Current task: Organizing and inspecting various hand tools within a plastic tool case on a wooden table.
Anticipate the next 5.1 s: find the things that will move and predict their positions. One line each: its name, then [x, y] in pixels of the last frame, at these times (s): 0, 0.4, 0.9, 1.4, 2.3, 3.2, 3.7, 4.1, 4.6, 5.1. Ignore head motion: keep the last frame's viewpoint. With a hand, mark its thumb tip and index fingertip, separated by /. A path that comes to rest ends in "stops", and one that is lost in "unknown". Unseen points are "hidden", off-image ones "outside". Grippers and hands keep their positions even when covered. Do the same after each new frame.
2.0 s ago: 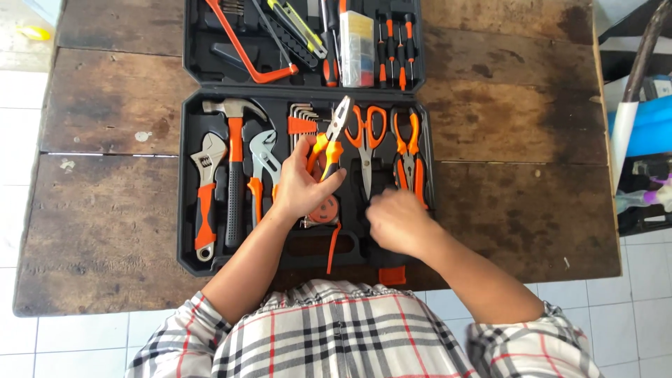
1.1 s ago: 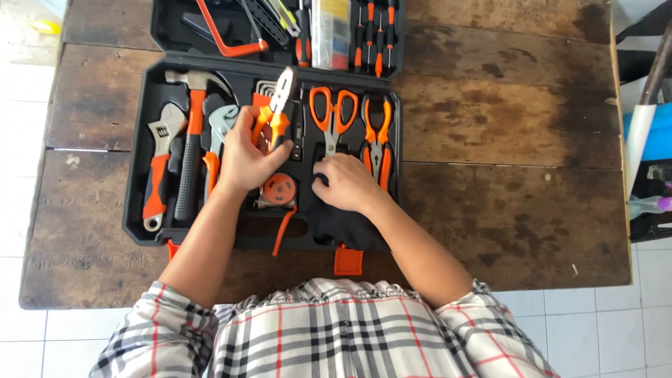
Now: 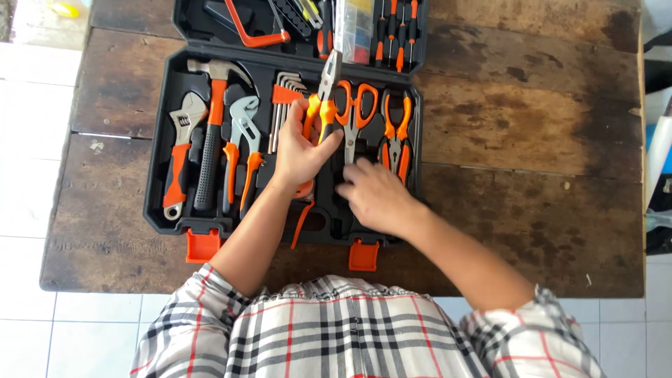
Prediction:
orange-handled combination pliers: [321, 105] [329, 107] [334, 110] [334, 116] [315, 111] [322, 122] [324, 120] [326, 123] [325, 119] [318, 104]
black cloth: [346, 202] [358, 208] [402, 205] [352, 192] [393, 189] [364, 187] [354, 200] [392, 172] [358, 210] [386, 155]
left hand: [339, 133]/[320, 110] [343, 138]/[327, 113] [348, 140]/[329, 116] [324, 120]/[343, 118] [314, 110]/[316, 115] [318, 116]/[321, 121] [321, 116]/[326, 117] [321, 116]/[328, 124] [315, 108]/[328, 119] [300, 98]/[312, 87]
right hand: [355, 200]/[341, 195] [362, 199]/[356, 197] [387, 165]/[379, 159] [351, 190]/[342, 181] [407, 187]/[392, 157] [364, 195]/[351, 169] [363, 207]/[356, 187] [393, 182]/[381, 173] [365, 219]/[351, 212] [397, 160]/[382, 143]

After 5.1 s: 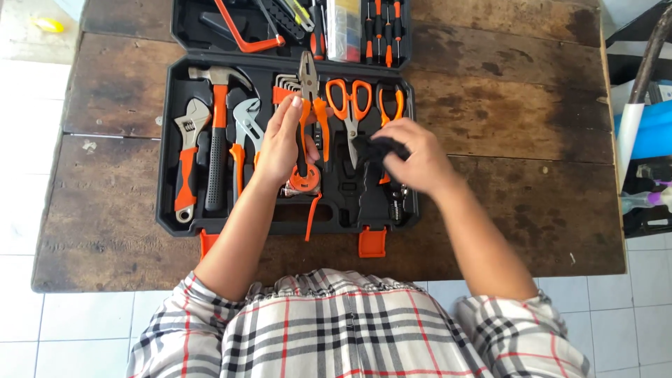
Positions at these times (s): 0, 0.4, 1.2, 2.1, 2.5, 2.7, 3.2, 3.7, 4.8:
orange-handled combination pliers: [312, 105] [330, 126] [347, 133] [334, 207] [327, 210] [302, 180] [294, 162] [284, 149] [316, 142]
black cloth: [380, 151] [366, 147] [382, 120] [342, 177] [331, 175] [348, 199] [362, 174] [315, 175] [340, 139]
left hand: [294, 99]/[305, 89] [307, 112]/[335, 112] [335, 116]/[362, 107] [309, 141]/[330, 136] [290, 146]/[338, 142] [252, 131]/[318, 124] [242, 119]/[301, 103] [243, 107]/[282, 95] [313, 109]/[330, 105]
right hand: [391, 155]/[376, 140] [372, 149]/[362, 129] [378, 102]/[374, 84] [332, 156]/[329, 138] [326, 164]/[315, 150] [323, 190]/[315, 184] [331, 174]/[325, 159] [316, 164]/[308, 140] [336, 156]/[334, 96]

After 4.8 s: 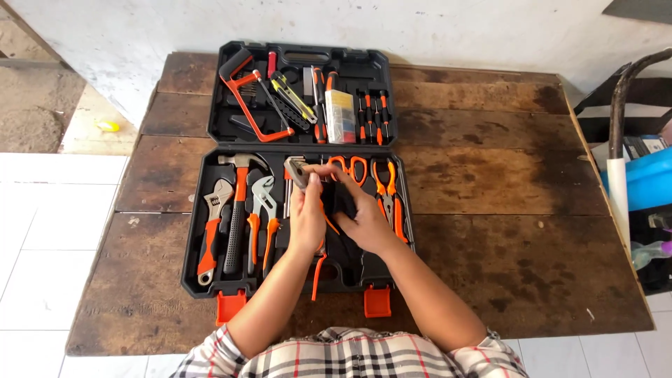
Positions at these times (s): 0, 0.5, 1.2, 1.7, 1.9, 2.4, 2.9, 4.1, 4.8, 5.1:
orange-handled combination pliers: [318, 203] [325, 201] [282, 183] [338, 226] [336, 245] [351, 198] [346, 200] [349, 198] [348, 179] [345, 192]
black cloth: [339, 200] [350, 201] [328, 239] [364, 155] [331, 187] [409, 143] [349, 166] [364, 167] [322, 219] [373, 158]
left hand: [315, 177]/[329, 173] [322, 176]/[331, 192] [255, 158]/[281, 158] [331, 191]/[357, 203] [317, 192]/[348, 184] [349, 206]/[359, 201] [348, 212]/[354, 206] [334, 202]/[362, 215] [338, 214]/[345, 204] [326, 195]/[353, 196]
right hand: [336, 214]/[332, 167] [343, 213]/[346, 157] [329, 250]/[319, 214] [362, 150]/[353, 138] [331, 170]/[324, 162] [424, 110]/[401, 115] [348, 155]/[339, 140] [362, 160]/[352, 144] [312, 215]/[305, 197] [370, 145]/[367, 131]

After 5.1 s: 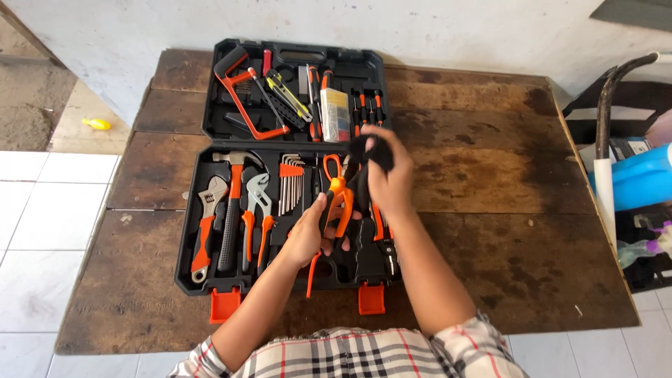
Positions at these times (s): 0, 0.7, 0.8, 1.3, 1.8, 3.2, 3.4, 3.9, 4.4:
orange-handled combination pliers: [340, 191] [330, 202] [339, 189] [341, 195] [329, 182] [337, 198] [322, 212] [284, 207] [315, 209]
black cloth: [369, 158] [336, 192] [366, 154] [368, 168] [365, 190] [355, 209] [351, 211] [382, 191] [380, 192]
left hand: [321, 194]/[348, 195] [317, 201]/[328, 195] [322, 197]/[342, 191] [320, 202]/[347, 204] [311, 194]/[344, 206] [342, 213]/[338, 201] [322, 193]/[325, 202] [268, 187]/[285, 196] [311, 189]/[319, 200]
right hand: [365, 144]/[362, 131] [327, 192]/[324, 166] [362, 158]/[351, 138] [374, 169]/[365, 141] [364, 183]/[363, 169] [339, 207]/[339, 187] [342, 217]/[338, 196] [365, 186]/[364, 178] [379, 175]/[372, 165]

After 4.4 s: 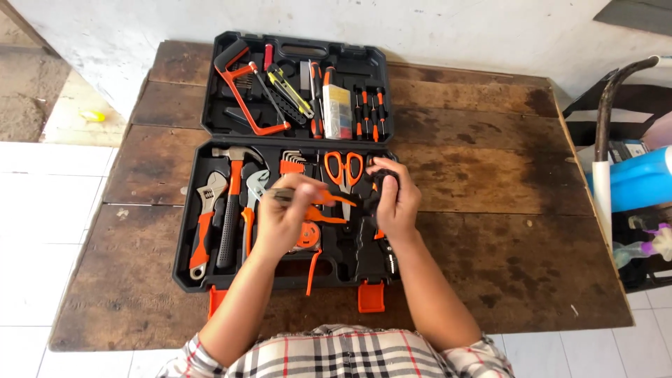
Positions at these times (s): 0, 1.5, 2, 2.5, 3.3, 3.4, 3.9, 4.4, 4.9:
orange-handled combination pliers: [314, 206] [313, 211] [348, 226] [328, 201] [348, 223] [344, 228] [342, 235] stops
black cloth: [380, 189] [371, 159] [385, 229] [391, 225] [388, 223] [381, 229] [372, 232] [382, 244] [375, 234]
left hand: [310, 185]/[318, 197] [300, 177]/[333, 178] [346, 212]/[346, 210] [317, 190]/[315, 181] [343, 247]/[339, 216] [338, 252]/[338, 222] [334, 217]/[334, 191] [332, 232]/[328, 192] [332, 237]/[326, 193]
right hand: [379, 172]/[372, 161] [359, 140]/[353, 126] [353, 208]/[345, 197] [365, 208]/[360, 198] [361, 196]/[356, 185] [355, 202]/[354, 187] [344, 210]/[345, 190] [350, 238]/[352, 198] [345, 223]/[357, 200]

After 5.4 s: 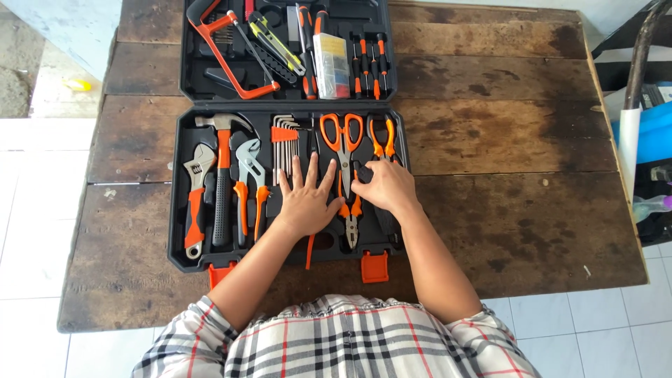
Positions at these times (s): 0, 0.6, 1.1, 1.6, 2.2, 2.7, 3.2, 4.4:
black cloth: [380, 208] [383, 213] [384, 220] [387, 216] [389, 215] [372, 142] [384, 144] [410, 136]
orange-handled long-nose pliers: [383, 150] [383, 150] [383, 150] [383, 150] [383, 150] hidden hidden [353, 174]
left hand: [344, 200]/[333, 162] [338, 193]/[332, 158] [341, 197]/[336, 162] [341, 201]/[335, 162] [346, 204]/[335, 164] [369, 177]/[353, 136] [358, 154]/[355, 129] [354, 184]/[361, 160]
right hand: [355, 186]/[369, 168] [350, 179]/[356, 154] [352, 187]/[362, 156] [353, 199]/[360, 157] [360, 194]/[357, 165] [363, 124]/[376, 117] [367, 122]/[368, 123] [425, 94]/[420, 86]

